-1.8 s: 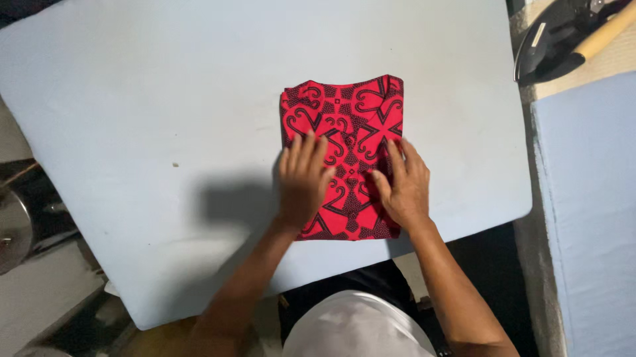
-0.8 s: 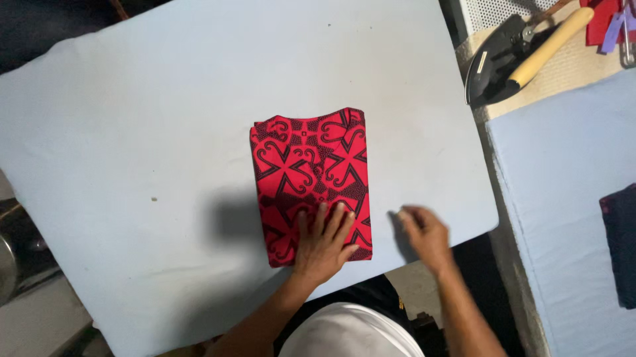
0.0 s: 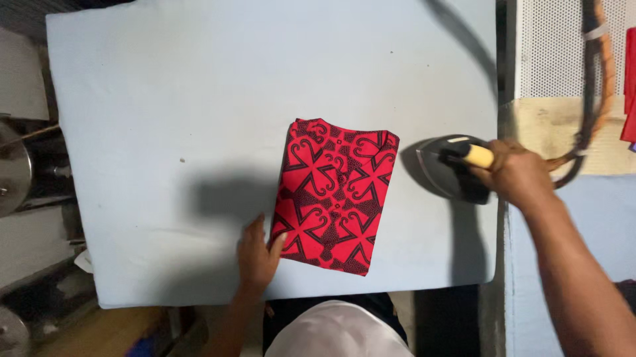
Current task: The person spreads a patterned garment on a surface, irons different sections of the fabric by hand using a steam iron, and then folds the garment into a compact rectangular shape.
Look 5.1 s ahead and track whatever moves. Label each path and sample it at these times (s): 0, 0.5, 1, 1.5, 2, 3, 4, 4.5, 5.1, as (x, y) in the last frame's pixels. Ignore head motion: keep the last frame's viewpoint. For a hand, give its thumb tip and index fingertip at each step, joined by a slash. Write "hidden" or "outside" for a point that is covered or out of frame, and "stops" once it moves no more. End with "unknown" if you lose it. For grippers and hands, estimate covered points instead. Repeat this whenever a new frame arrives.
black steam iron with wooden handle: (465, 169) (381, 171) (294, 169) (288, 174) (277, 240) (348, 253) (348, 276) (366, 251) (326, 163)
left hand: (287, 236)/(267, 217) (274, 248)/(268, 242) (270, 253)/(265, 252) (269, 249)/(264, 244) (251, 253)/(244, 240) (268, 229)/(269, 229) (278, 215)/(277, 216) (280, 220)/(276, 222) (268, 228)/(264, 228)
right hand: (472, 171)/(489, 151) (373, 149)/(397, 145) (284, 149)/(296, 145) (276, 152)/(294, 143) (279, 232)/(284, 233) (346, 250)/(351, 246) (344, 272)/(346, 273) (369, 241)/(378, 220) (324, 146)/(343, 136)

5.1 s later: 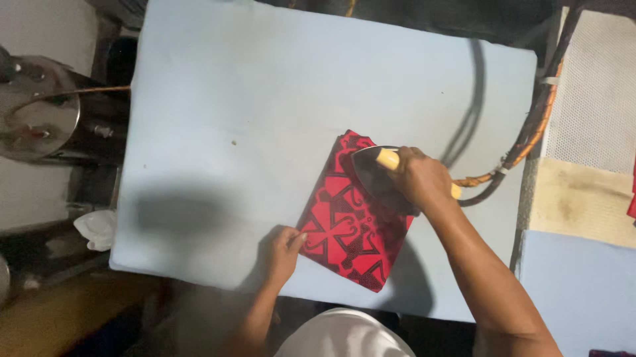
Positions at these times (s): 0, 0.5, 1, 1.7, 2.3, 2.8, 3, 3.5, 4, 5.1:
black steam iron with wooden handle: (394, 178) (363, 159) (346, 209) (361, 213) (384, 207) (384, 254) (379, 258) (422, 196) (519, 198) (575, 173)
left hand: (305, 235)/(298, 234) (304, 236)/(294, 225) (250, 239)/(230, 219) (259, 239)/(241, 216) (261, 226)/(240, 202) (310, 210)/(301, 190) (312, 204)/(304, 188) (305, 208)/(302, 196) (308, 202)/(295, 189) (315, 214)/(303, 210)
right hand: (387, 165)/(405, 160) (345, 148)/(356, 142) (320, 195)/(338, 192) (324, 201)/(345, 193) (378, 197)/(396, 198) (381, 260)/(390, 252) (377, 261)/(387, 248) (429, 188)/(442, 185) (530, 182)/(544, 187) (393, 248)/(401, 249)

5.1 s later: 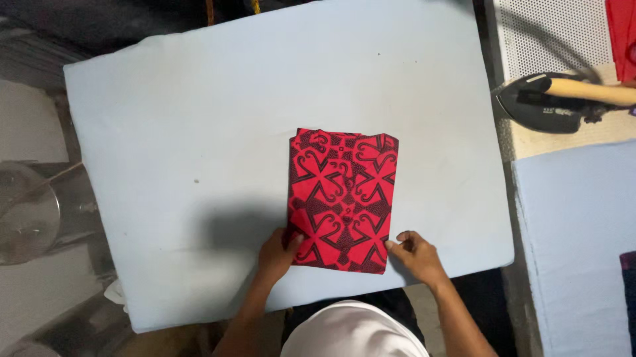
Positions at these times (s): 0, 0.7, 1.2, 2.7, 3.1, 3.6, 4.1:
red and black patterned folded garment: (342, 200) (374, 220) (396, 226) outside outside outside outside
left hand: (300, 236)/(290, 235) (330, 180)/(321, 162) (353, 185)/(348, 175) outside outside outside outside
right hand: (390, 243)/(402, 240) (410, 260)/(423, 262) (443, 269)/(449, 256) outside outside outside outside

